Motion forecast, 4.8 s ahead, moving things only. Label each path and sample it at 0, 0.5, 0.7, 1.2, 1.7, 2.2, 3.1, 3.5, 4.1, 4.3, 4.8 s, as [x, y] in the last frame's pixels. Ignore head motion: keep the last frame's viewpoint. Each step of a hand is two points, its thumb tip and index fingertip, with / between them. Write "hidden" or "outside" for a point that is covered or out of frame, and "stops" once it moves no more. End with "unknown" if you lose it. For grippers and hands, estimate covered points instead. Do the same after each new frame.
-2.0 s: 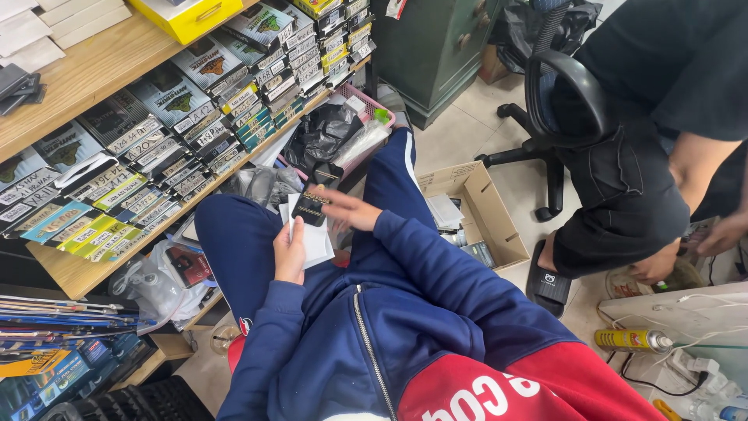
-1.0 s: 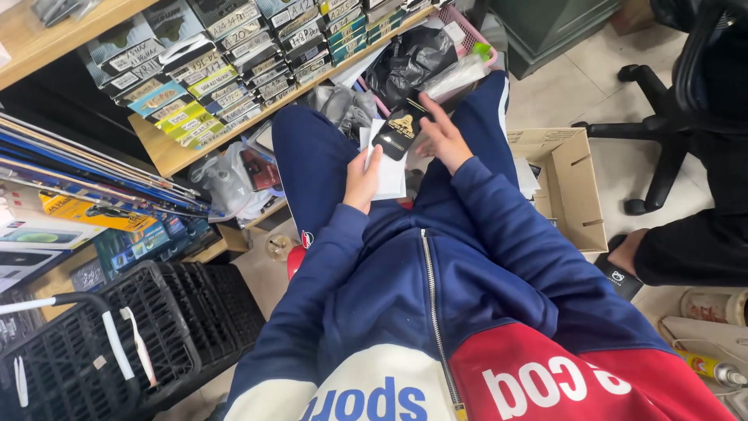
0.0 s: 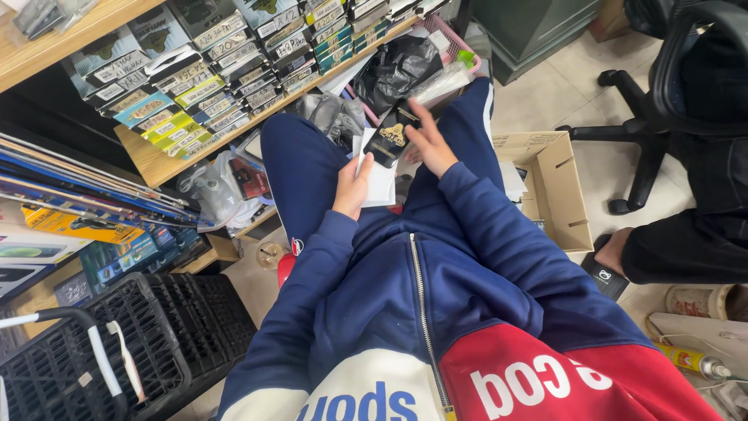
left hand: [381, 151]/[387, 153] [387, 157]/[392, 157] [378, 159]/[382, 157] [380, 160]/[385, 161] [375, 159]/[380, 162] [375, 159]/[381, 161] [376, 157]/[381, 159] [372, 156]/[379, 159] [369, 153]/[374, 152] [368, 154]/[371, 151] [363, 154]/[367, 153]
right hand: [408, 128]/[411, 103] [404, 128]/[404, 105] [404, 130]/[402, 115] [408, 131]/[412, 107] [401, 131]/[397, 114] [389, 148]/[377, 135] [400, 140]/[403, 109] [400, 135]/[400, 109] [393, 139]/[387, 123] [408, 129]/[413, 103] [390, 151]/[378, 152]

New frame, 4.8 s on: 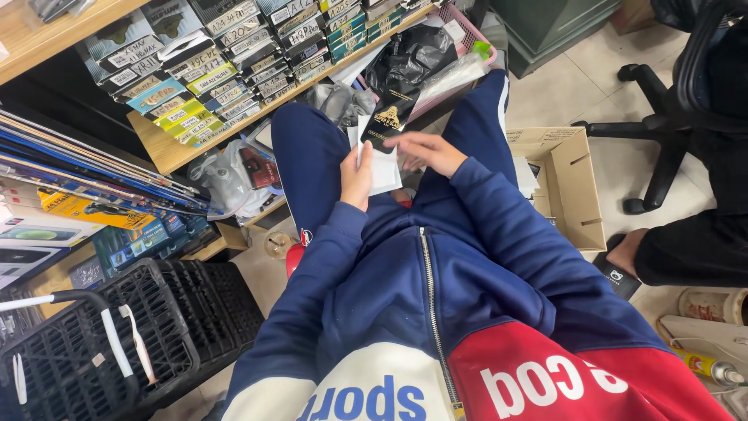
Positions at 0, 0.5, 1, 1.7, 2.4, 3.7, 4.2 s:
black screen protector with gold logo: [389, 118] [407, 123] [411, 130] [413, 125] [431, 113] [403, 131] hidden
white paper sleeve: [383, 167] [387, 174] [390, 174] [391, 171] [392, 171] [394, 173] [410, 153]
left hand: [372, 144]/[376, 143] [383, 144]/[387, 143] [394, 144]/[400, 146] [391, 143]/[398, 149] [388, 149]/[393, 155] [399, 147]/[402, 152] [387, 141]/[395, 143]
right hand: [399, 142]/[387, 142] [394, 152]/[384, 130] [413, 122]/[422, 95] [422, 118]/[427, 108] [443, 103]/[439, 112] [415, 128]/[413, 119] [422, 125]/[424, 110]

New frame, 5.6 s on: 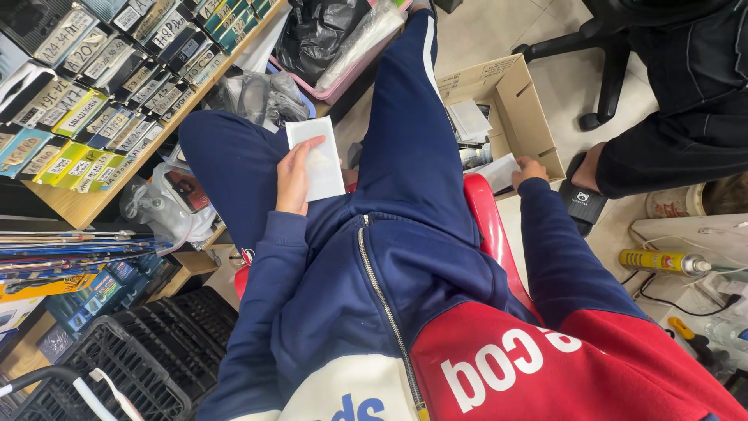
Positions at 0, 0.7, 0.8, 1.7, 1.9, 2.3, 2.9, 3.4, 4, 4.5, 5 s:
white paper sleeve: [497, 174] [471, 128] stops
white paper sleeve: [317, 158] [318, 164] [319, 161] [332, 149] [326, 145] [332, 158] [334, 159] [328, 156] [324, 166] stops
black screen protector with gold logo: hidden hidden hidden hidden hidden hidden [345, 99] [340, 90] [332, 109] [325, 108] [331, 108]
left hand: [316, 143]/[334, 134] [317, 147]/[334, 139] [317, 145]/[333, 136] [323, 144]/[315, 122] [315, 139]/[312, 128] [330, 142]/[336, 149] [335, 142]/[340, 150] [326, 137]/[332, 153] [318, 133]/[327, 148] stops
right hand: [514, 171]/[516, 161] [481, 141]/[480, 145] [471, 138]/[480, 130] [343, 109]/[339, 98] [342, 105]/[339, 101] [332, 120]/[333, 121] [342, 92]/[341, 99] [339, 93]/[342, 103] [331, 100]/[338, 96] [318, 143]/[302, 133] [322, 150]/[304, 133]

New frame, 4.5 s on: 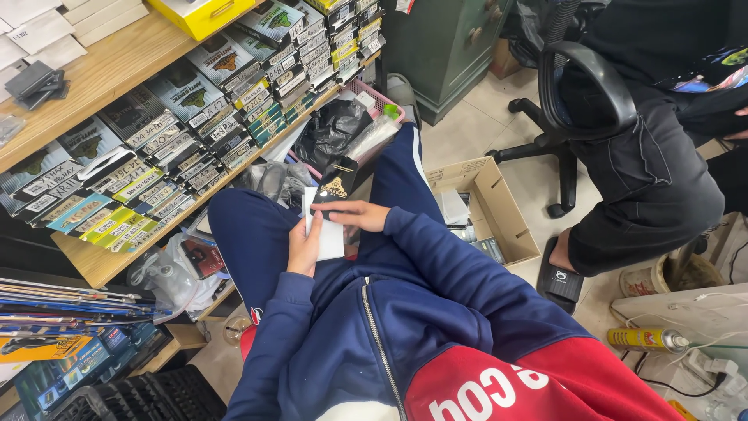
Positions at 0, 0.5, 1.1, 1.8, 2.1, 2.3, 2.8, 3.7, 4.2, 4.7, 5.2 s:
right hand: [328, 216]/[315, 207] [331, 221]/[316, 208] [328, 217]/[315, 205] [342, 187]/[343, 160] [330, 214]/[315, 202] [346, 181]/[346, 158] [342, 190]/[340, 162] [330, 215]/[316, 196] [330, 216]/[317, 204] [330, 218]/[316, 205] [332, 205]/[322, 186]

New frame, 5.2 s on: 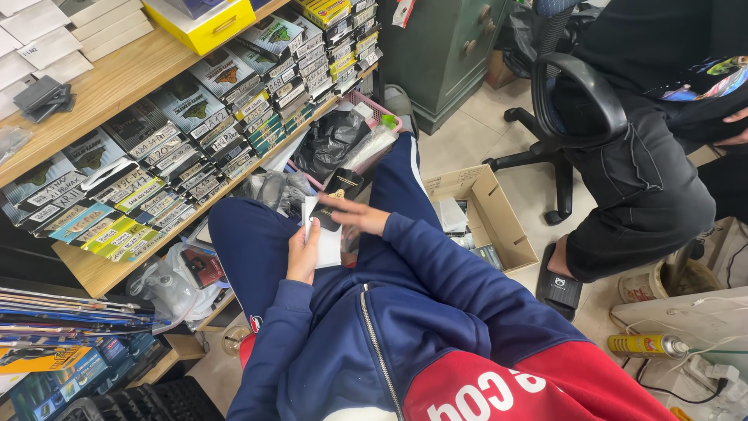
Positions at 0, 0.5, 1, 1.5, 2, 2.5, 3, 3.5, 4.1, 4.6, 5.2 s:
black screen protector with gold logo: [335, 199] [334, 199] [321, 195] [335, 197] [339, 199] [342, 199] [341, 200] [347, 202] [357, 171] [346, 194] [332, 203]
left hand: [317, 220]/[326, 229] [325, 215]/[335, 222] [305, 217]/[316, 222] [324, 214]/[335, 224] [325, 217]/[335, 226] [316, 222]/[325, 229] [328, 215]/[335, 226] [331, 215]/[340, 221] [333, 218]/[337, 226] [335, 219]/[340, 225] [329, 216]/[333, 218]
right hand: [330, 214]/[320, 195] [339, 197]/[343, 169] [329, 230]/[316, 232] [343, 192]/[346, 166] [332, 202]/[326, 183] [330, 219]/[315, 210] [347, 189]/[350, 181] [343, 187]/[345, 188] [374, 167]/[371, 166] [353, 177]/[349, 182] [340, 211]/[334, 200]

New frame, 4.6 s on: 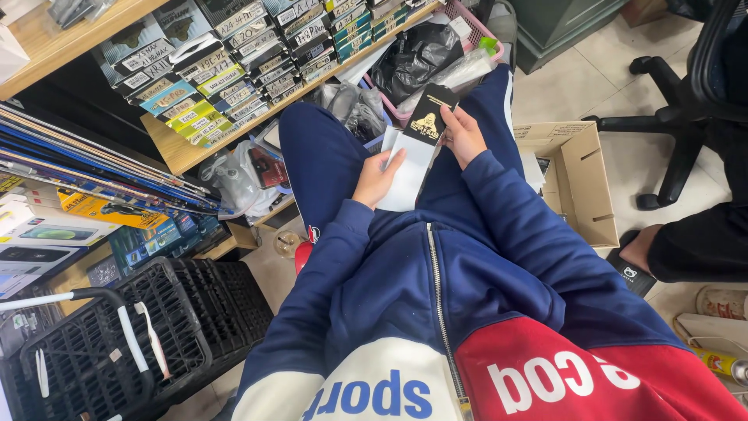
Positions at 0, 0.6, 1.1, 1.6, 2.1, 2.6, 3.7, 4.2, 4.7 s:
white paper sleeve: [403, 173] [402, 171] [426, 146] [584, 159] [537, 175] stops
black screen protector with gold logo: [427, 124] [408, 131] hidden hidden hidden hidden hidden hidden hidden
white paper sleeve: [389, 140] [382, 138] [389, 166] [399, 168] [398, 171] [398, 166] [408, 169] [399, 163] [397, 170]
left hand: [409, 150]/[411, 157] [402, 145]/[405, 149] [398, 143]/[405, 144] [406, 154]/[423, 154] [402, 155]/[416, 156] [400, 159]/[386, 131] [412, 158]/[411, 164] [402, 152]/[403, 165] [403, 148]/[403, 162]
right hand: [439, 105]/[432, 112] [414, 143]/[411, 128] [431, 125]/[432, 108] [592, 173]/[599, 173] [533, 202]/[540, 200] [495, 96]/[485, 93] [443, 114]/[439, 117] [463, 100]/[455, 115] [417, 130]/[404, 115]

